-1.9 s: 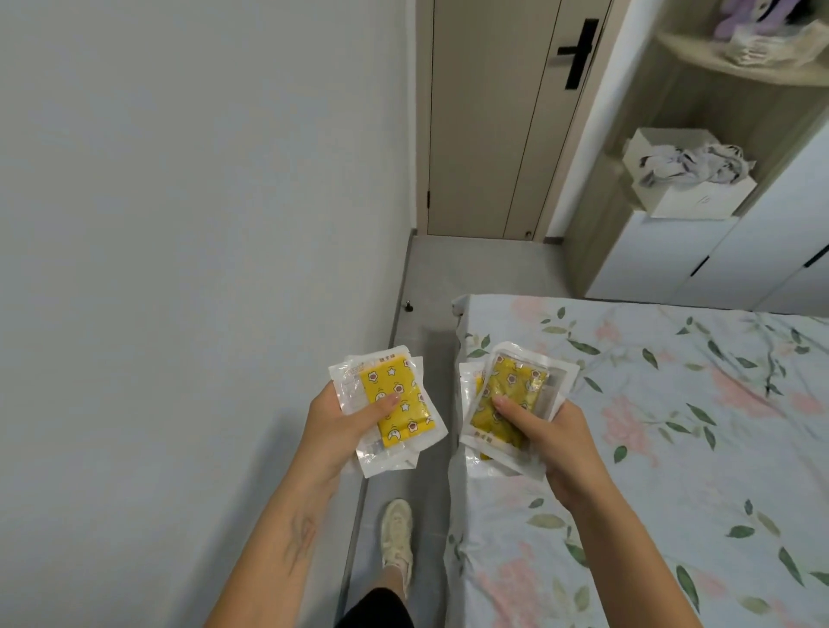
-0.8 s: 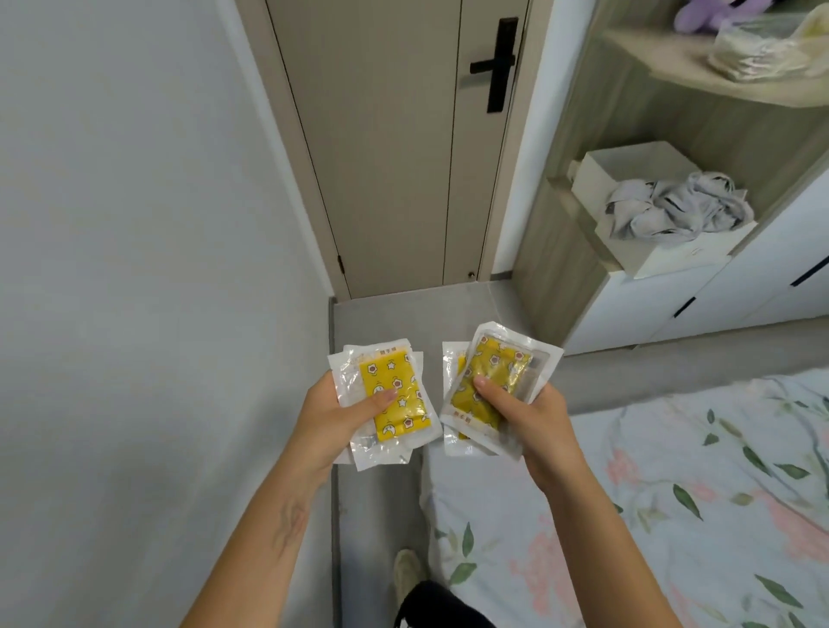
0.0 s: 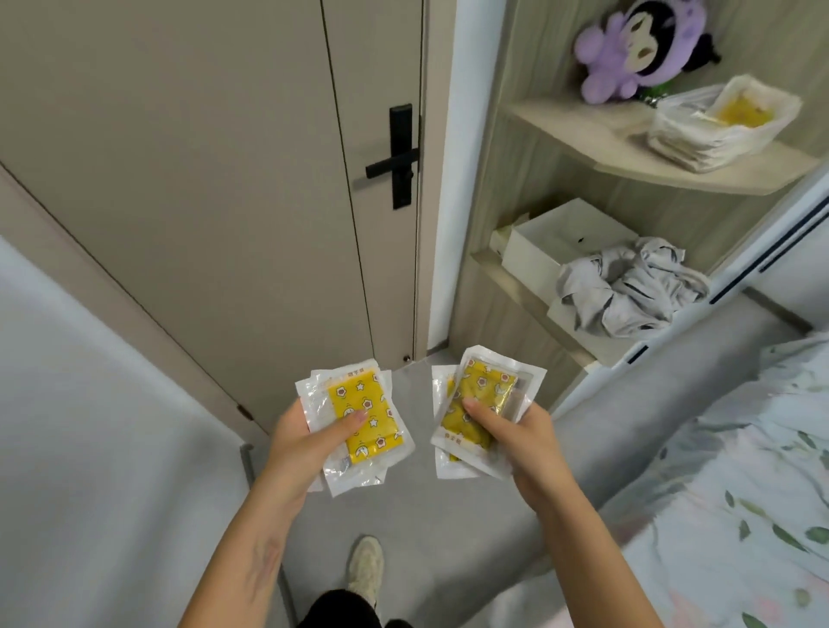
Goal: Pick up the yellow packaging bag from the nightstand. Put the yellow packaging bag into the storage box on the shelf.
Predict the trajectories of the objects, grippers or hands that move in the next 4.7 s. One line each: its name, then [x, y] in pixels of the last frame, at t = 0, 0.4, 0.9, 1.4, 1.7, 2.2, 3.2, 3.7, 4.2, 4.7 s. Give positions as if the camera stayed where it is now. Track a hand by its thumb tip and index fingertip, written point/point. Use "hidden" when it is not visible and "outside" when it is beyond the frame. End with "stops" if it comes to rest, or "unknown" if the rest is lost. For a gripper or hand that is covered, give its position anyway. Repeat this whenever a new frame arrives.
stack of yellow packets: [356, 422] [415, 275] [591, 192] [700, 112] [723, 74] hidden hidden hidden hidden hidden
stack of yellow packets: [481, 409] [513, 280] [676, 194] [803, 56] [773, 45] [785, 31] [738, 90] [726, 107] stops
left hand: [365, 416]/[355, 393] [422, 271]/[420, 258] [602, 185]/[594, 182] [707, 89]/[720, 88] [722, 50]/[731, 69] [772, 41]/[775, 54] [723, 106]/[722, 111] [723, 108]/[720, 112] [715, 112]/[722, 113] outside
right hand: [463, 405]/[464, 397] [501, 289]/[503, 282] [659, 205]/[659, 206] [795, 80]/[767, 85] [765, 52]/[747, 63] [762, 55]/[771, 53] [740, 89]/[736, 108] [729, 105]/[731, 118] [778, 87]/[786, 79] outside

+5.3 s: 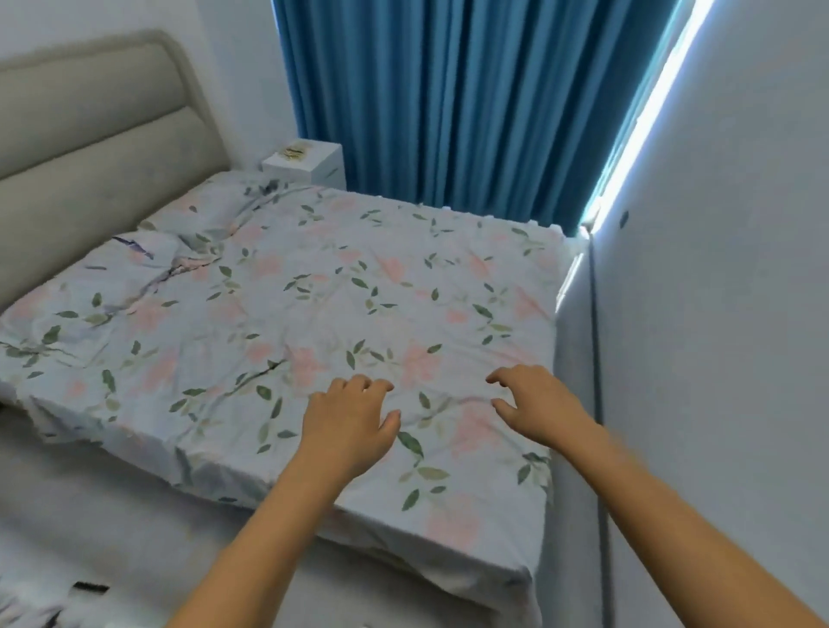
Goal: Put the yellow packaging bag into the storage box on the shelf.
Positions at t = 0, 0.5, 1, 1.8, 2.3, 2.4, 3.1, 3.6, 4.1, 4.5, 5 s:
left hand: [399, 401]/[391, 376] [596, 408]/[589, 388] [755, 387]/[739, 374] [673, 207]/[663, 206] [660, 156]/[652, 156] [662, 143]/[655, 145] [631, 116]/[626, 118] [580, 88]/[575, 91] [533, 82]/[526, 85] [489, 76]/[481, 79] [426, 71]/[417, 73]
right hand: [489, 394]/[485, 372] [707, 451]/[708, 431] outside [734, 205]/[730, 200] [693, 162]/[690, 161] [694, 151]/[691, 152] [657, 118]/[654, 118] [608, 85]/[604, 84] [551, 71]/[546, 69] [500, 70]/[492, 69] [431, 61]/[423, 62]

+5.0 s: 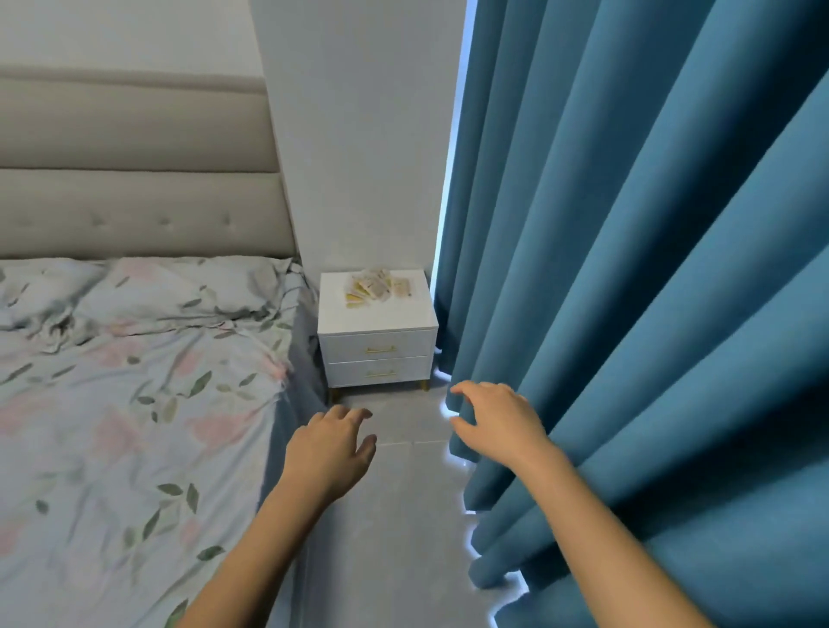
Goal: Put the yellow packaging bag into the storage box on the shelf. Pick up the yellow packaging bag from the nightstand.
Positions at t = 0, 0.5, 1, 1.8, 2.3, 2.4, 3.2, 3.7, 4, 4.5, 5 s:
yellow packaging bag: [402, 286] [402, 286] [402, 286] [402, 286] [402, 286] [402, 286] [403, 287] [381, 274] [360, 280] stops
bunch of yellow packaging bags: hidden hidden hidden hidden [371, 269] [371, 269] [371, 269] [371, 269] [371, 269] [377, 285] [391, 286]
left hand: [376, 429]/[371, 403] [376, 298]/[368, 285] [342, 245]/[336, 242] [339, 283]/[338, 282] [354, 288]/[354, 287] [358, 284]/[358, 284] [372, 278]/[358, 271] [377, 264]/[377, 273] [355, 278]/[361, 281] [357, 273]/[358, 284] [352, 274]/[353, 281]
right hand: [454, 412]/[451, 385] [422, 288]/[421, 277] [392, 237]/[389, 236] [371, 283]/[376, 274] [376, 293]/[379, 285] [381, 289]/[381, 287] [396, 288]/[411, 279] [382, 277]/[381, 273] [369, 271]/[367, 271] [370, 285]/[380, 280] [388, 289]/[390, 278]

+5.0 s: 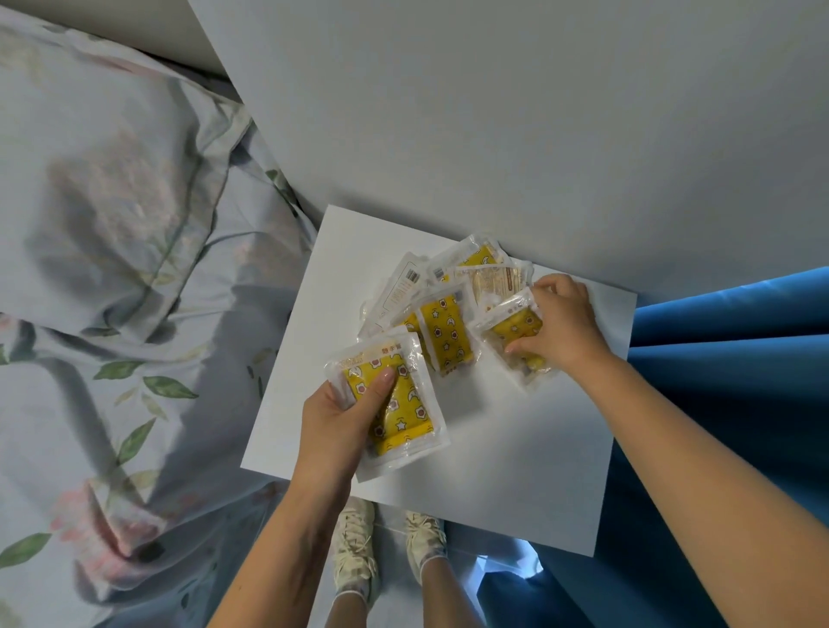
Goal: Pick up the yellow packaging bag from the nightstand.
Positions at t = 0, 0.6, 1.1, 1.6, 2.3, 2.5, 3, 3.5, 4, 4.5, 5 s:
yellow packaging bag: [391, 403] [389, 406] [226, 548] hidden hidden hidden hidden hidden hidden hidden hidden
bunch of yellow packaging bags: [518, 335] [520, 353] [550, 473] hidden hidden hidden hidden hidden hidden hidden hidden
left hand: [388, 373]/[389, 374] [406, 402]/[392, 383] [233, 575]/[165, 408] unknown
right hand: [503, 348]/[525, 297] [506, 368]/[520, 321] [502, 457]/[511, 369] unknown

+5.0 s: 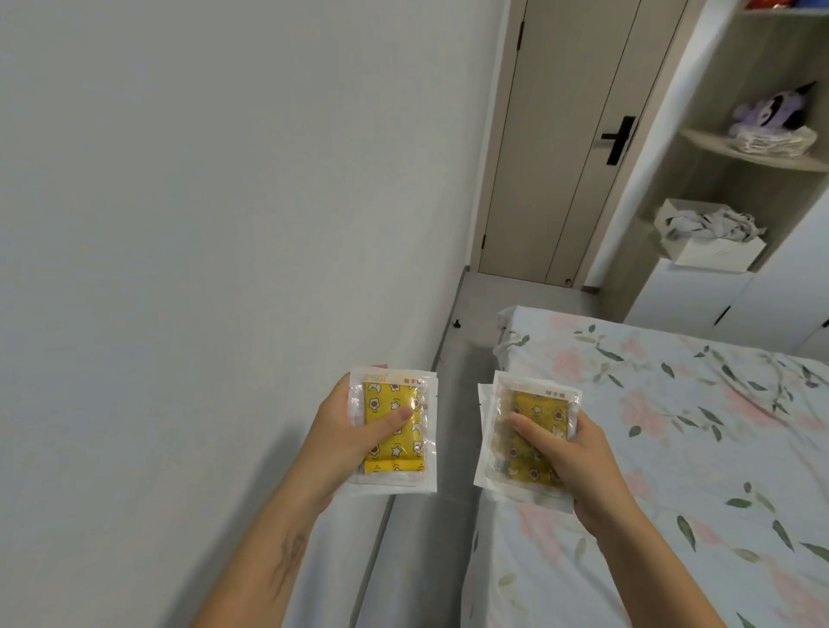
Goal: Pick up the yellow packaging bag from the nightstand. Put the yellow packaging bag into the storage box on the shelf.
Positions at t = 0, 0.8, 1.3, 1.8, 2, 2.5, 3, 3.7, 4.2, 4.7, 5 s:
yellow packaging bag: [392, 429] [485, 235] [498, 188] [511, 167] [523, 147] [544, 132] [578, 127] [661, 132] [718, 126] [752, 116] [765, 103]
bunch of yellow packaging bags: [532, 439] [558, 237] [552, 179] [553, 156] [559, 138] [576, 127] [604, 116] [685, 118] [735, 111] [742, 108] [762, 95]
left hand: [408, 412]/[387, 373] [495, 219]/[481, 220] [504, 176]/[493, 176] [517, 159]/[509, 160] [528, 139]/[522, 140] [549, 125]/[546, 125] [583, 122]/[584, 122] [668, 128]/[672, 122] [729, 114]/[732, 126] [755, 112]/[763, 120] [763, 93]/[772, 112]
right hand: [511, 419]/[520, 407] [548, 246]/[555, 245] [543, 190]/[547, 193] [547, 166]/[551, 168] [552, 149]/[555, 149] [572, 137]/[574, 140] [604, 127]/[607, 129] [685, 126]/[691, 133] [748, 115]/[746, 121] [752, 108]/[759, 118] [774, 99]/[784, 105]

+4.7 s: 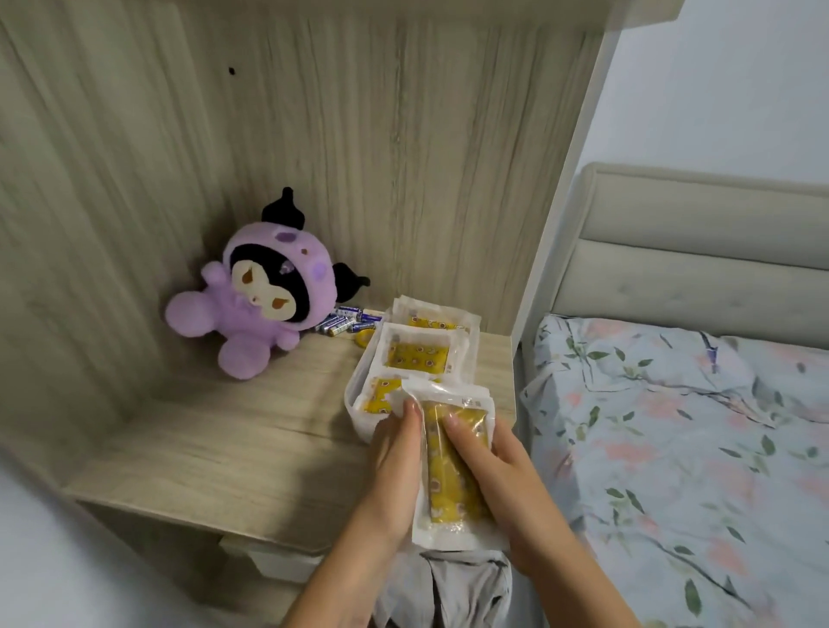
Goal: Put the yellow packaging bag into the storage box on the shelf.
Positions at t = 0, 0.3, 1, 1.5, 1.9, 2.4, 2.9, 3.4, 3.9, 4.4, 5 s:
yellow packaging bag: [407, 404] [402, 353] hidden hidden hidden hidden hidden hidden hidden hidden hidden
bunch of yellow packaging bags: [455, 464] [477, 389] [439, 341] [426, 364] [425, 368] [424, 375] [430, 371] hidden hidden hidden hidden
left hand: [413, 396]/[451, 395] [407, 350]/[418, 349] [403, 338]/[413, 331] [404, 389]/[402, 413] [432, 394]/[384, 330] [420, 392]/[369, 341] [427, 367]/[411, 324] [724, 609]/[731, 550] unknown
right hand: [449, 421]/[444, 400] [478, 358]/[476, 341] [450, 311]/[429, 322] [397, 345]/[399, 351] [393, 350]/[389, 352] [392, 354]/[387, 349] [486, 340]/[482, 322] outside unknown

